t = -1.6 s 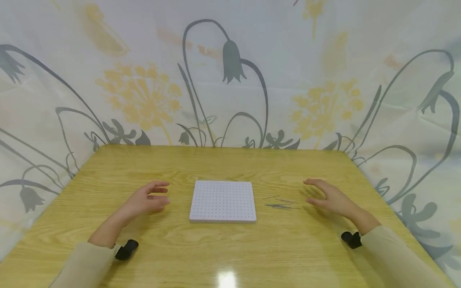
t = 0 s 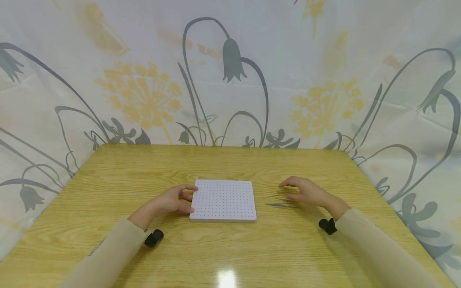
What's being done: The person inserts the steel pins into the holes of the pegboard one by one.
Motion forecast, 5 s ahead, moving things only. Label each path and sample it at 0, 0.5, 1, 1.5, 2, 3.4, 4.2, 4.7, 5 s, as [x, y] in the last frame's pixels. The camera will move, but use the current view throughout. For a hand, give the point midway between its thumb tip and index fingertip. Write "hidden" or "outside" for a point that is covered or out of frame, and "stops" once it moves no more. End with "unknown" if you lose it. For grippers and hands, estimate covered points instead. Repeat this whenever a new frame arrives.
thin steel pin: [271, 197] [271, 197] [271, 197] [270, 197] [269, 196] [258, 194] [248, 197] [245, 197] [244, 198]
right hand: [283, 191] [275, 195] [271, 195] [271, 196] [270, 195] [261, 190] [250, 199] [246, 199] [244, 201]

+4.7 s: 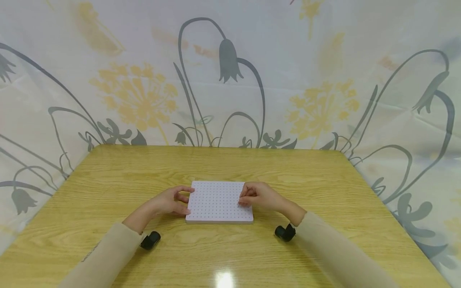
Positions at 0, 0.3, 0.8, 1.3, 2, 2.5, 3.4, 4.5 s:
right hand: [243, 199] [241, 202] [241, 204] [250, 203] [267, 202] [274, 203] [273, 204] [266, 198]

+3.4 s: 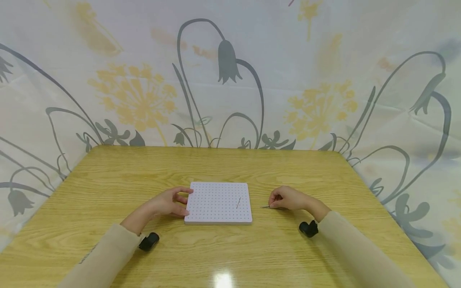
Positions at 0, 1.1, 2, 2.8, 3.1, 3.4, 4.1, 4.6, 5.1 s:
thin steel pin: [271, 206] [264, 199] [246, 199] [242, 201] stops
right hand: [272, 205] [265, 199] [247, 202] [242, 205] [243, 206] [248, 205] [266, 203] [273, 201] [278, 201]

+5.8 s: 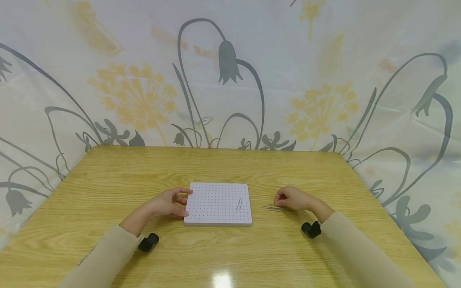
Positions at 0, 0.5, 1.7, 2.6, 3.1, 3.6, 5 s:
thin steel pin: [276, 204] [277, 202] [266, 197] [252, 200] [247, 201] [246, 202] [245, 205]
right hand: [276, 203] [277, 201] [267, 196] [253, 201] [248, 203] [246, 203] [254, 205]

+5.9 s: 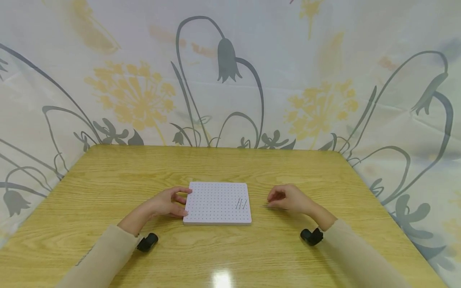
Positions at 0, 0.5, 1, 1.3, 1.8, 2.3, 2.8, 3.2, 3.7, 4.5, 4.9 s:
thin steel pin: hidden hidden hidden [285, 204] [284, 204] [283, 197] [269, 195] [260, 197] [253, 200] [250, 199] [249, 202]
right hand: [269, 203] [276, 200] [283, 201] [285, 203] [284, 203] [283, 197] [270, 193] [262, 195] [254, 201] [250, 201] [249, 206]

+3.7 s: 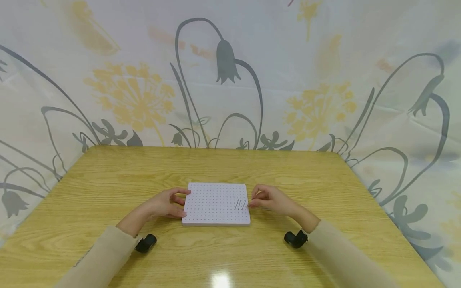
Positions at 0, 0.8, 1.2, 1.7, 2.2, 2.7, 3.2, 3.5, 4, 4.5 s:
right hand: [253, 201] [249, 202] [248, 206] [252, 206] [261, 205] [269, 205] [274, 204] stops

